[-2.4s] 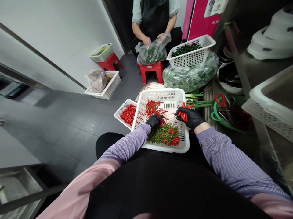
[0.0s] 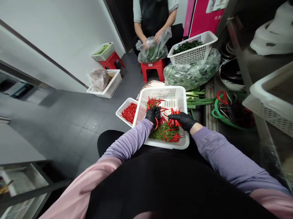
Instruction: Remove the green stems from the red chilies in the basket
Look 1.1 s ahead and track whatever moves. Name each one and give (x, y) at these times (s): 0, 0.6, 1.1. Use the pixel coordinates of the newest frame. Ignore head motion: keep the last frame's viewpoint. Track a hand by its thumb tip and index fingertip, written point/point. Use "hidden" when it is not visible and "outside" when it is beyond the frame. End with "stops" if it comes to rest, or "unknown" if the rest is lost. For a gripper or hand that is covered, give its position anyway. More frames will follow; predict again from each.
bunch of red chilies: (174, 118) (175, 115) (183, 109)
left hand: (160, 105)/(162, 109) (169, 106)/(165, 110) (161, 119)/(166, 115)
right hand: (166, 116)/(166, 113) (169, 117)/(169, 112) (177, 105)/(179, 104)

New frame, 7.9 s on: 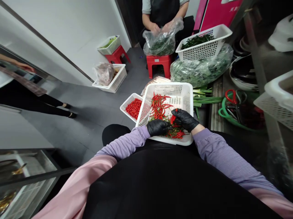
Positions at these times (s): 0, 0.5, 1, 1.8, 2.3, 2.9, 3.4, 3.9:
bunch of red chilies: (174, 117) (176, 114) (194, 104) (184, 111) (180, 115) (180, 116) (183, 112) (176, 117)
single red chili: hidden hidden hidden (169, 100) (168, 107) (170, 113) hidden hidden
left hand: (171, 129)/(170, 130) (175, 116)/(172, 120) (163, 116)/(163, 115) (171, 105)/(171, 105) (175, 112)/(170, 116) (174, 118)/(170, 120) (166, 107)/(171, 115) (171, 108)/(174, 115)
right hand: (171, 111)/(177, 115) (172, 109)/(176, 114) (190, 97)/(193, 104) (174, 104)/(179, 106) (173, 108)/(178, 109) (171, 109)/(175, 112) (173, 107)/(177, 111) (169, 111)/(171, 112)

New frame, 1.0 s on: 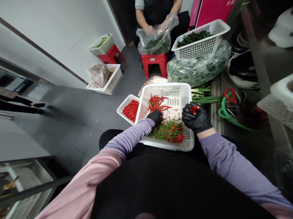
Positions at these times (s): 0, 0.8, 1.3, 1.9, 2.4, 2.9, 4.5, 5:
bunch of red chilies: (194, 109) (183, 115) (180, 120) (180, 121) (183, 116) (176, 122) (187, 110) (187, 112)
single red chili: hidden (167, 103) (167, 112) (169, 117) hidden hidden hidden hidden
left hand: (162, 119)/(162, 118) (169, 108)/(169, 108) (174, 117)/(169, 121) (173, 123)/(170, 125) (165, 111)/(170, 119) (170, 112)/(173, 119) (170, 127)/(168, 127) (163, 121)/(162, 118)
right hand: (190, 101)/(193, 109) (173, 108)/(178, 110) (172, 114)/(177, 114) (170, 114)/(175, 116) (172, 111)/(176, 116) (168, 116)/(170, 117) (181, 104)/(184, 110) (184, 104)/(186, 107)

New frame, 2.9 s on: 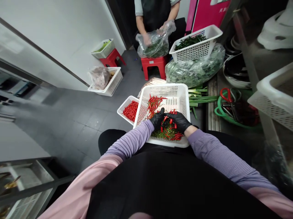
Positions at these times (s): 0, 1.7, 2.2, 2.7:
bunch of red chilies: (173, 119) (183, 107) (183, 110) (175, 116)
left hand: (167, 110)/(171, 116) (168, 125)/(166, 125) (162, 120)/(161, 117) (166, 112)/(164, 112)
right hand: (165, 114)/(168, 114) (177, 102)/(181, 107) (181, 102)/(183, 104) (167, 110)/(170, 110)

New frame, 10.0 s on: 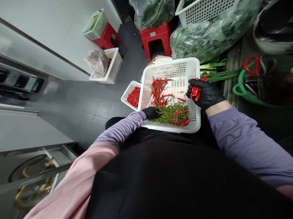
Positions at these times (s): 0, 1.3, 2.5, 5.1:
bunch of red chilies: hidden (179, 105) (179, 98) (176, 107)
left hand: (159, 116)/(160, 115) (177, 91)/(178, 95) unknown

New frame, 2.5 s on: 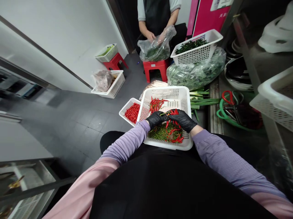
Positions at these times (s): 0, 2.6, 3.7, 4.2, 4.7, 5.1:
bunch of red chilies: (174, 117) (172, 124) (172, 125) (173, 123) (174, 121) (175, 124)
right hand: (168, 116)/(170, 114) (164, 120)/(165, 117) (164, 121)/(165, 119) unknown

